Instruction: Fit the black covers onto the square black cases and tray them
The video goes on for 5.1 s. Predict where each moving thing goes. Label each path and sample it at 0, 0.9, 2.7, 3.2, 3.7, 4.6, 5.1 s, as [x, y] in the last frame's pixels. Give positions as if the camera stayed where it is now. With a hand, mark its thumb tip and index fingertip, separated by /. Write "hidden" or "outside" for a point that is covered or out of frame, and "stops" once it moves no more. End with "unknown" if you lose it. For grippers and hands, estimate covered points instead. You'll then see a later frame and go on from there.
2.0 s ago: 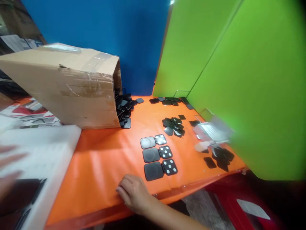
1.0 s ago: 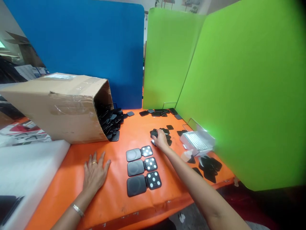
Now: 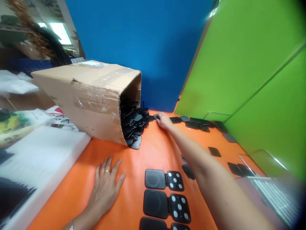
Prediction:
black hinged case: [180, 119] [179, 119] hidden [172, 121] [174, 134] [125, 195] [138, 159]
left hand: [122, 175]/[120, 161] [122, 174]/[119, 160] [122, 174]/[119, 161] [122, 174]/[119, 160] [122, 174]/[119, 160] [118, 202]/[121, 203] [134, 162]/[136, 154]
right hand: [157, 119]/[157, 115] [172, 120]/[176, 120] unknown

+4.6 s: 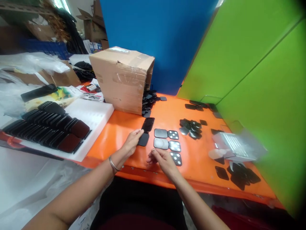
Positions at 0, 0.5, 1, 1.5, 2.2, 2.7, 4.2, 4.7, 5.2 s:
black hinged case: [146, 132] [150, 121] stops
black hinged case with white dots: [172, 158] [172, 158] [172, 158] [172, 158] [158, 158] [137, 144] [144, 168] [150, 177] [151, 178]
black square cover: hidden hidden hidden [186, 130] [183, 129] hidden [164, 164] [159, 169] [160, 170]
left hand: [145, 130]/[144, 135] [149, 121]/[149, 117] [167, 154]/[167, 141] [166, 156]/[167, 145] [159, 160]/[159, 151] [139, 142]/[138, 136] [149, 165]/[151, 165] [156, 174]/[157, 176] [157, 176]/[157, 178]
right hand: [151, 149]/[150, 157] [160, 168]/[161, 174] [185, 158]/[185, 161] [190, 145]/[189, 145] [185, 133]/[188, 128] unknown

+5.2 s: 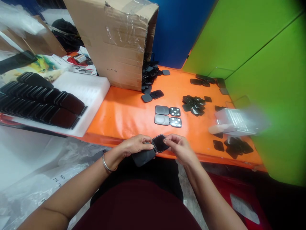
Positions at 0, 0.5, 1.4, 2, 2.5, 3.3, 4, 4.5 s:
black hinged case with white dots: [151, 150] [151, 152] [151, 149] [156, 150] [158, 151] [136, 128] stops
black square cover: [161, 143] [161, 145] [160, 142] [163, 138] [165, 140] [141, 125] stops
left hand: [157, 149]/[158, 150] [157, 150]/[157, 153] [155, 141]/[150, 149] [164, 150]/[161, 142] [167, 150]/[165, 143] [140, 133]/[139, 124] [137, 131]/[139, 123] [137, 132]/[139, 123]
right hand: [163, 139]/[165, 143] [163, 139]/[166, 143] [166, 140]/[168, 141] [154, 138]/[161, 139] [164, 133]/[165, 140] [147, 129]/[142, 124] [143, 128]/[139, 125] [144, 128]/[140, 125]

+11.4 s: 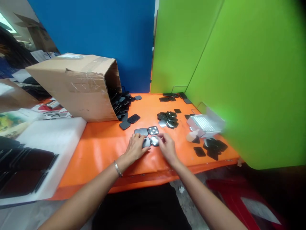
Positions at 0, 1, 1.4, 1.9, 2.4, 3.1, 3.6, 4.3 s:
black hinged case with white dots: [150, 142] [132, 158] [129, 165] [128, 180] [132, 183] [133, 184] [135, 183] [135, 183]
black square cover: [163, 123] [158, 148] [158, 158] [147, 165] [137, 170] [134, 171] [134, 170] [139, 170]
left hand: [149, 148]/[146, 139] [134, 165]/[131, 155] [133, 164]/[135, 161] [134, 173]/[138, 172] [139, 177]/[142, 176] [140, 177]/[142, 174] [142, 175]/[144, 172] [142, 176]/[145, 175]
right hand: [158, 138]/[156, 138] [164, 146]/[161, 144] [161, 154]/[160, 152] [151, 156]/[154, 162] [143, 161]/[146, 167] [143, 164]/[143, 170] [143, 166]/[143, 172] [144, 161]/[147, 167]

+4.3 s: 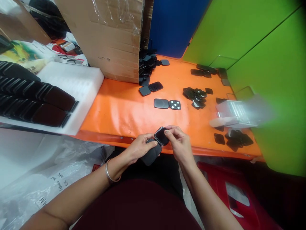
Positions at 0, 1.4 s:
right hand: [165, 130]/[165, 136] [166, 133]/[170, 140]

